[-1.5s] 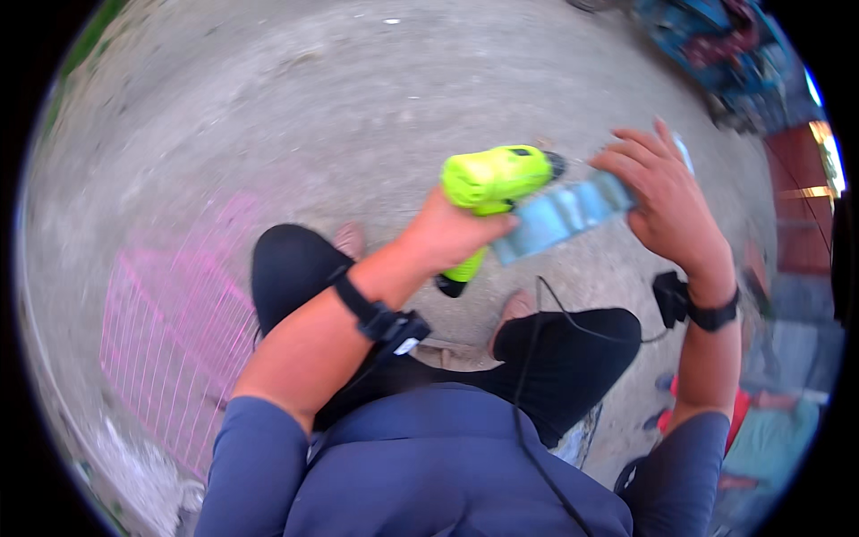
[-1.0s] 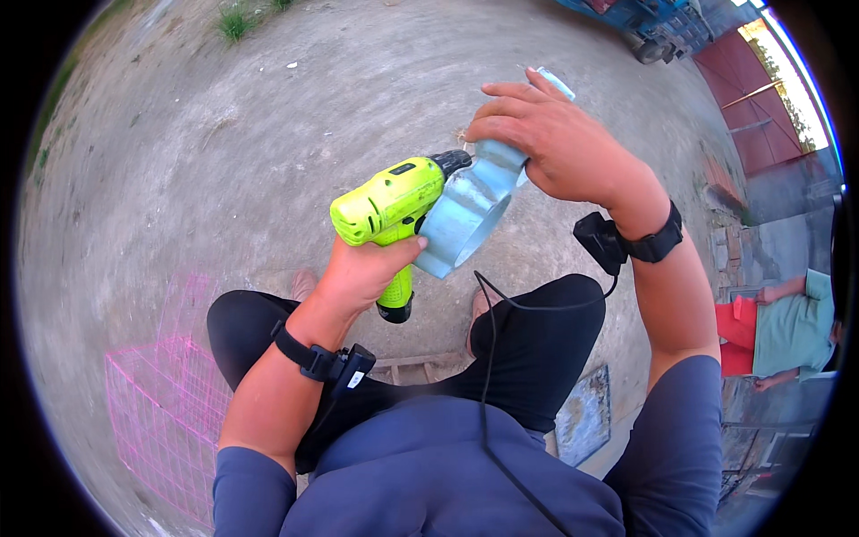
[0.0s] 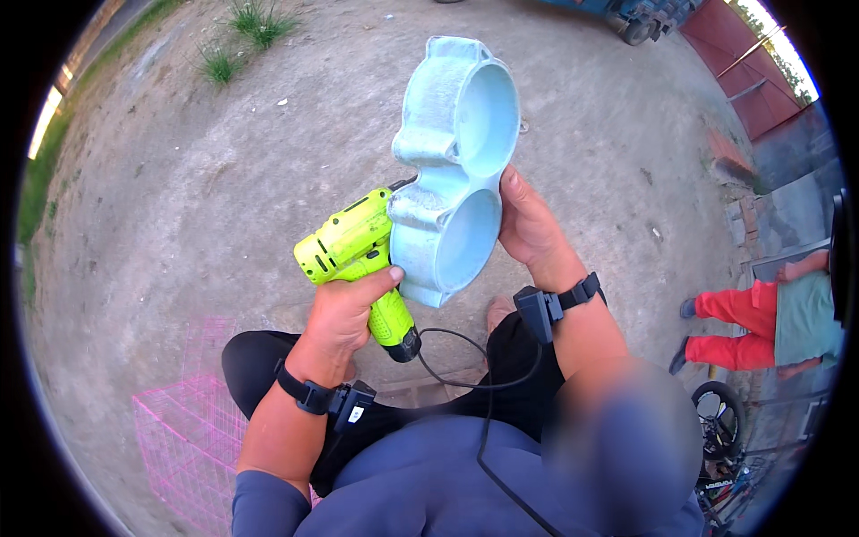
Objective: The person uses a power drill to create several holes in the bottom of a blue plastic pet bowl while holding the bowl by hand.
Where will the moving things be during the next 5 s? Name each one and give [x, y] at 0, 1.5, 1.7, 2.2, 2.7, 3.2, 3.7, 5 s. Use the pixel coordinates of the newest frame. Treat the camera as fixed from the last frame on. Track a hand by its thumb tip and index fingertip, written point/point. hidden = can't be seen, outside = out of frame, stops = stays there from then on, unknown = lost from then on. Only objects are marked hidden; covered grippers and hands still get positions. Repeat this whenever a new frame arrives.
light blue double pet bowl: [454, 172] [506, 162] [506, 163] [503, 164] [499, 164] stops
right hand: [515, 167]/[472, 156] [527, 155]/[521, 138] [526, 156]/[525, 140] [524, 158]/[520, 144] [522, 159]/[509, 145] [518, 158]/[505, 143] [513, 158]/[499, 142] [513, 157]/[497, 139]

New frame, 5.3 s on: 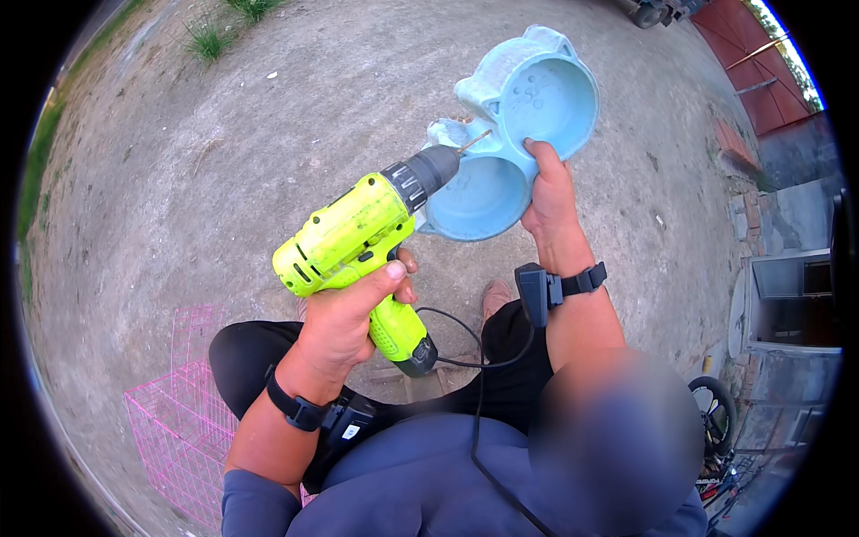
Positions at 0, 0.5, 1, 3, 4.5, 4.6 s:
right hand: [528, 138]/[516, 118] [528, 138]/[517, 119] [527, 137]/[510, 114] [524, 137]/[511, 126] [515, 139]/[498, 124] [517, 139]/[499, 126]

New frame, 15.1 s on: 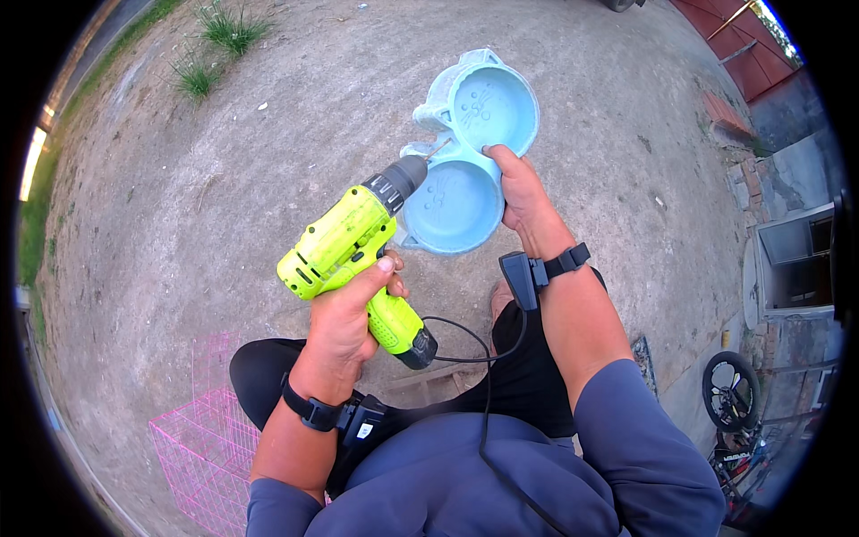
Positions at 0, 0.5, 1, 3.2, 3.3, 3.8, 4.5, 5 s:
lime green cordless drill: hidden [350, 250] [349, 249] [342, 249] [341, 249] [331, 254] [333, 255] [326, 259]
light blue double pet bowl: [467, 153] [466, 153] [466, 153] [465, 157] [464, 157] [473, 157] [496, 160] [487, 162]
right hand: [487, 147]/[471, 146] [485, 148]/[469, 149] [484, 149]/[471, 148] [482, 153]/[467, 152] [482, 153]/[467, 153] [494, 151]/[472, 154] [518, 152]/[489, 155] [507, 161]/[484, 164]

